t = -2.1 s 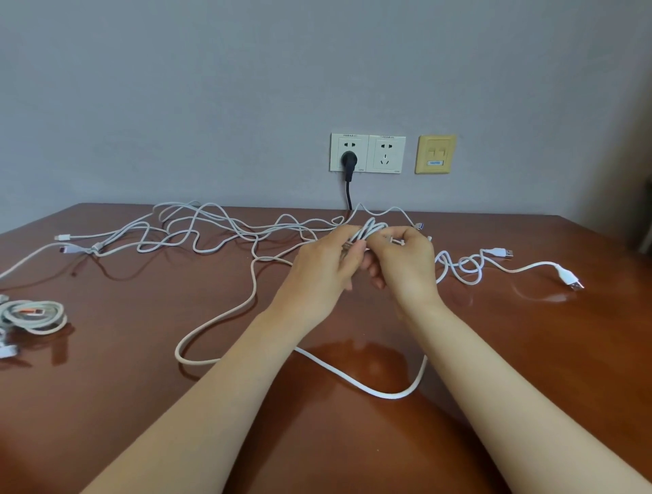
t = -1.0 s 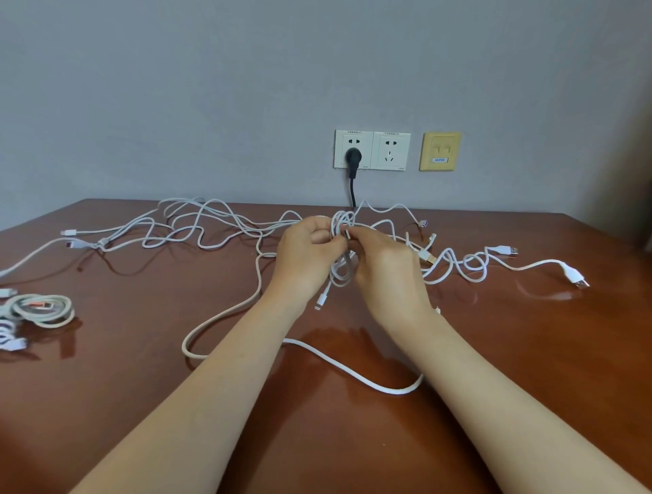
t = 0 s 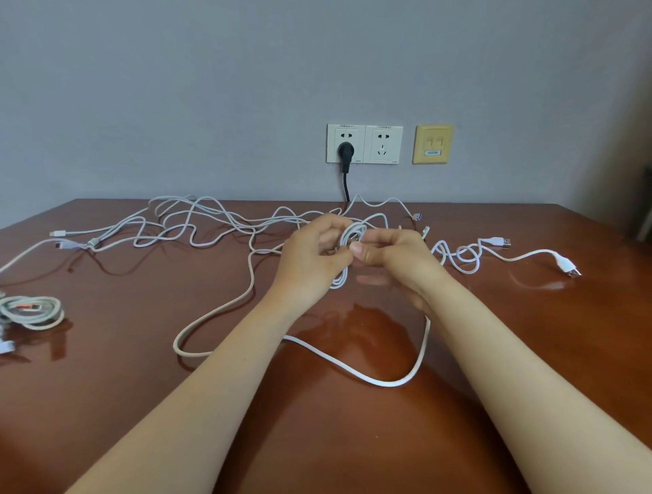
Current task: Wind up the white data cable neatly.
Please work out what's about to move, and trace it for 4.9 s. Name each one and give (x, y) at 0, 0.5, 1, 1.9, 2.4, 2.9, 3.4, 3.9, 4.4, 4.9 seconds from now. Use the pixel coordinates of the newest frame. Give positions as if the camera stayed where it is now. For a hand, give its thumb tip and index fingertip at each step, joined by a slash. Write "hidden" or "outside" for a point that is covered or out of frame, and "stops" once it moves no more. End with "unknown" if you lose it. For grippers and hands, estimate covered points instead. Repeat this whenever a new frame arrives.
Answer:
thin white data cable: (347, 247) (349, 258) (351, 254) (357, 250) (348, 244) (331, 250) (322, 252) (312, 245) (244, 261) (125, 247)
left hand: (352, 252)/(360, 232) (353, 246)/(365, 229) (346, 245)/(355, 221) (354, 235)/(350, 207) (337, 228)/(340, 212) (314, 246)/(333, 227) (299, 242)/(303, 230) (286, 232)/(290, 223) (208, 250)/(227, 236) (89, 235)/(120, 226)
right hand: (345, 249)/(343, 242) (344, 243)/(336, 239) (348, 237)/(346, 238) (349, 233)/(348, 236) (343, 234)/(338, 227) (318, 256)/(330, 235) (341, 260)/(339, 248) (340, 245)/(335, 244) (279, 254)/(269, 256) (171, 241)/(146, 245)

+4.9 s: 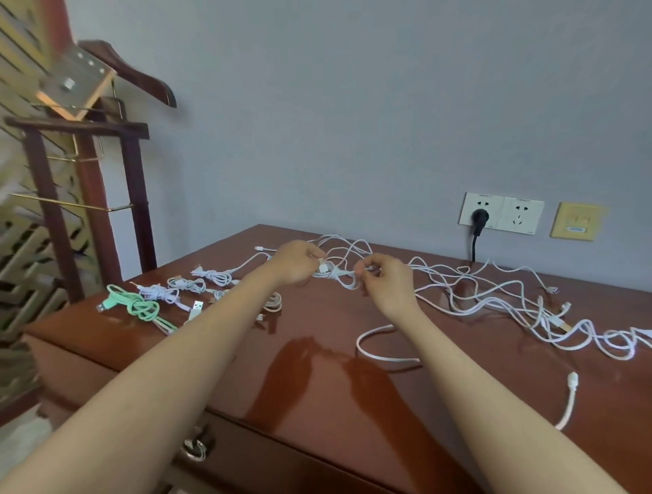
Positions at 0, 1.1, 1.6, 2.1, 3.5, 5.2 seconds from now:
thin white data cable: (335, 272) (279, 285) stops
thick white data cable with orange USB tip: (367, 354) (367, 354) (367, 354) (367, 354) (525, 303) (451, 328)
left hand: (315, 260)/(326, 256) (297, 250)/(296, 261) (408, 283)/(420, 297) (517, 381)/(512, 373) (564, 314)/(543, 312) (447, 277)/(460, 292)
right hand: (363, 273)/(354, 274) (346, 273)/(335, 273) (484, 322)/(458, 332) (585, 411)/(542, 383) (516, 304)/(502, 269) (480, 326)/(478, 326)

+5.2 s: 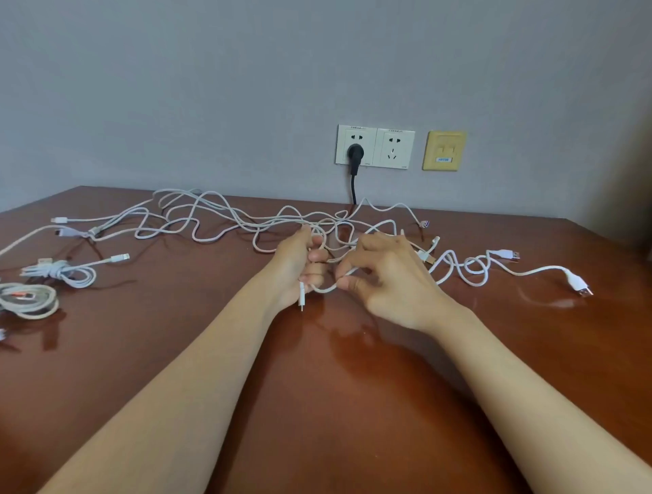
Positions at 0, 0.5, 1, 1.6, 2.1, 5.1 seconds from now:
thick white data cable with orange USB tip: (322, 283) (359, 279) (360, 266) (343, 245) (326, 242) (336, 283)
right hand: (340, 279)/(338, 279) (370, 259)/(375, 246) (378, 235)/(385, 266) (375, 229)/(381, 248) (350, 272)/(333, 236) (343, 268)/(359, 263)

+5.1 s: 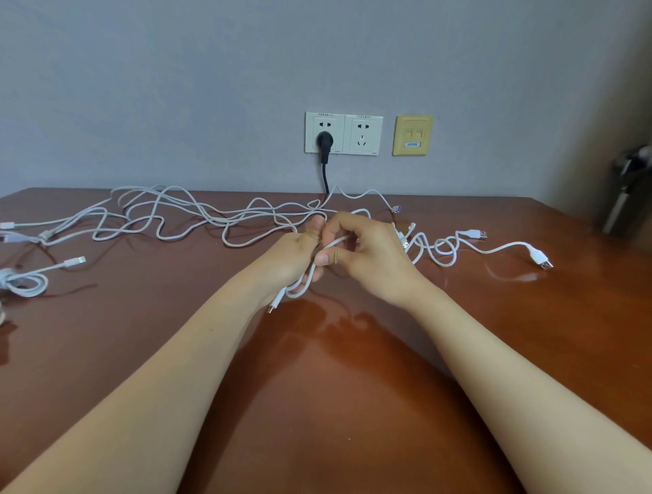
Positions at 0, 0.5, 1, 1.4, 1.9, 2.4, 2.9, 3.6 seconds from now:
thick white data cable with orange USB tip: (309, 272) (321, 266) (331, 253) (312, 220) (290, 235) (298, 240) (307, 246) (269, 244)
right hand: (313, 257)/(328, 250) (331, 242)/(328, 242) (347, 219)/(336, 234) (362, 210)/(379, 247) (334, 227)/(337, 241) (310, 257)/(323, 266) (311, 275)/(298, 270) (328, 259)/(335, 269)

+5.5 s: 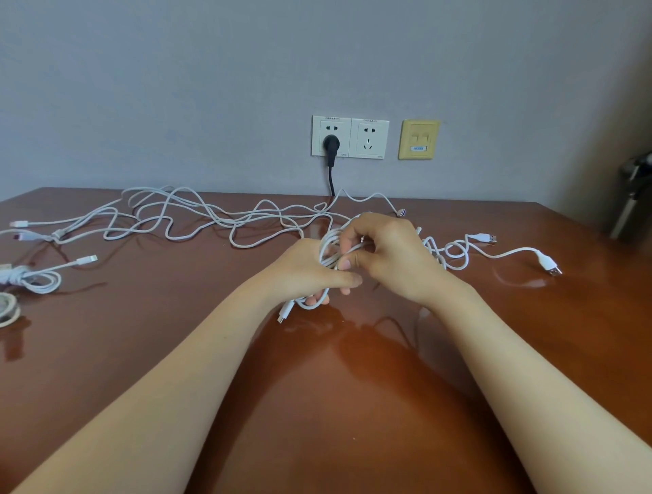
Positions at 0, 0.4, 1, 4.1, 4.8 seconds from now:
thick white data cable with orange USB tip: (325, 260) (321, 258) (336, 262) (356, 269) (382, 263)
right hand: (342, 264)/(344, 258) (348, 252)/(345, 248) (349, 248)/(345, 243) (362, 217)/(370, 255) (396, 211)/(409, 250)

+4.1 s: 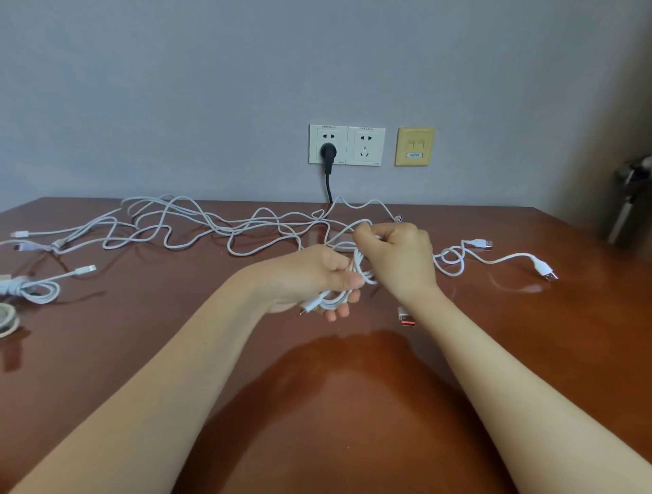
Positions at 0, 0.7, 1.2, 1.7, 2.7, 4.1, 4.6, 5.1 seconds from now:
thick white data cable with orange USB tip: (351, 277) (377, 271) (397, 270) (341, 235) (308, 273) (346, 259) (370, 255) (361, 273)
left hand: (363, 275)/(356, 289) (385, 280)/(374, 303) (390, 279)/(403, 304) (336, 240)/(335, 224) (318, 271)/(322, 265) (350, 261)/(345, 276) (373, 255)/(375, 262) (367, 249)/(369, 277)
right hand: (357, 225)/(365, 263) (389, 219)/(403, 258) (375, 234)/(384, 250) (342, 252)/(336, 261) (326, 269)/(316, 276) (349, 225)/(353, 238) (386, 207)/(376, 222) (374, 213)/(379, 251)

